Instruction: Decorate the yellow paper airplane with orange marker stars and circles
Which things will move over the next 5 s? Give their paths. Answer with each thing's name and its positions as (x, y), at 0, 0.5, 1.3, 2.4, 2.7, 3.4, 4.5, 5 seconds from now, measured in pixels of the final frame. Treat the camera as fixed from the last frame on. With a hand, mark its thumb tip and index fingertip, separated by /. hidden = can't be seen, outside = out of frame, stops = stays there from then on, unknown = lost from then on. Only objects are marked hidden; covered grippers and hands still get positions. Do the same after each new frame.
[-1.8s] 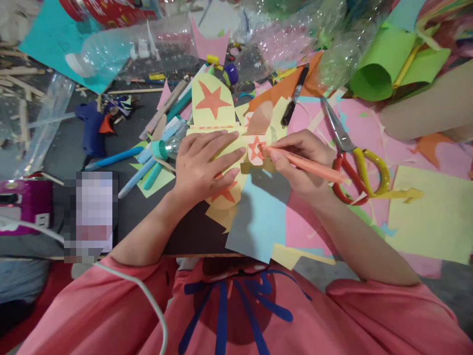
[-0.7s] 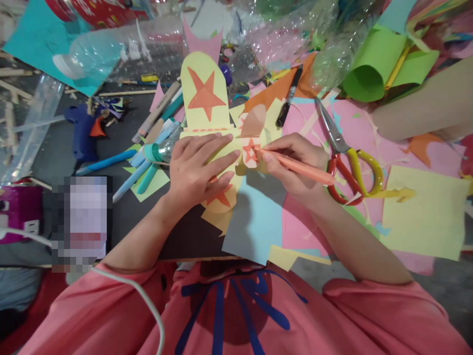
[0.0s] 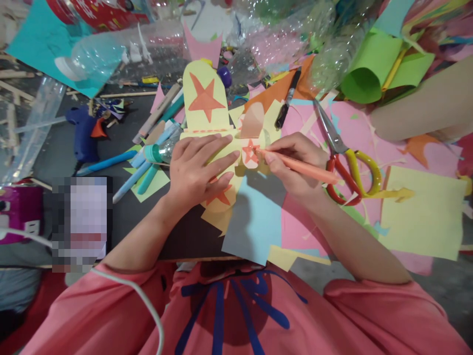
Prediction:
yellow paper and bottle airplane: (214, 148) (214, 148) (215, 148) (215, 147) (215, 148) (219, 122) hidden hidden
orange marker: (299, 166) (293, 173) (296, 168) (297, 170) (320, 156) (284, 154) (265, 204) (324, 167)
right hand: (262, 153)/(262, 160) (257, 162)/(258, 169) (263, 156)/(263, 164) (263, 156)/(263, 167) (291, 137)/(278, 145) (253, 161)/(275, 128) (235, 206)/(228, 197) (323, 168)/(301, 118)

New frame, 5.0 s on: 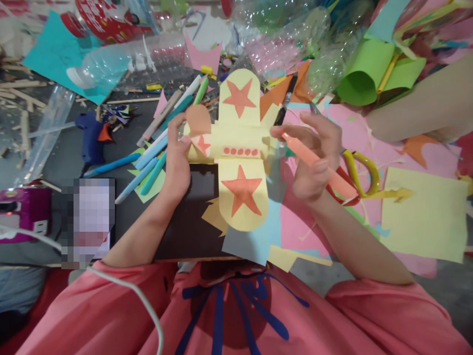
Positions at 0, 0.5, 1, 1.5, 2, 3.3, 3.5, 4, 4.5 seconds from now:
yellow paper and bottle airplane: hidden (239, 147) (243, 146) (242, 146) (242, 146) (242, 146) (242, 145) (239, 135) (243, 133)
orange marker: (319, 167) (312, 155) (281, 174) (277, 175) (283, 176) (270, 183) (267, 183) (323, 158) (276, 167)
right hand: (318, 167)/(296, 121) (304, 152)/(280, 119) (254, 165)/(249, 168) (252, 165)/(250, 171) (256, 165)/(256, 174) (247, 167)/(241, 178) (244, 167)/(240, 177) (300, 140)/(288, 138) (252, 159)/(249, 159)

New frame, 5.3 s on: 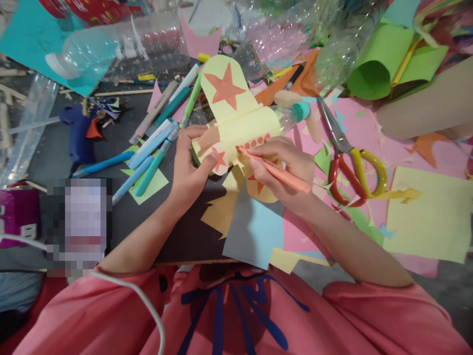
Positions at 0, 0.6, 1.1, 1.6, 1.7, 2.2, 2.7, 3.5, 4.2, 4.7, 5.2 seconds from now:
yellow paper and bottle airplane: (245, 130) (244, 130) (244, 129) (244, 129) (244, 129) (244, 130) (244, 130) (244, 130) (248, 146) stops
orange marker: (274, 170) (282, 167) (287, 164) (293, 162) (295, 162) (300, 160) (307, 157) (314, 152) (325, 166) (289, 170) (288, 167)
right hand: (251, 161)/(243, 164) (257, 156)/(250, 160) (262, 153)/(256, 157) (267, 151)/(261, 154) (268, 149)/(262, 154) (272, 146)/(266, 152) (279, 141)/(275, 148) (290, 137)/(286, 144) (290, 150)/(275, 162) (254, 164)/(250, 164) (254, 159)/(256, 169)

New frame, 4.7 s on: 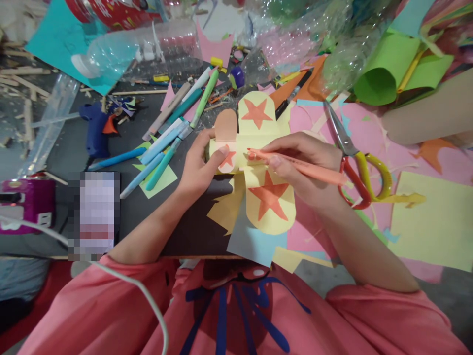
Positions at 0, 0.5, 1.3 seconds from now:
right hand: (263, 160)/(259, 161) (263, 156)/(264, 167) (260, 159)/(265, 174)

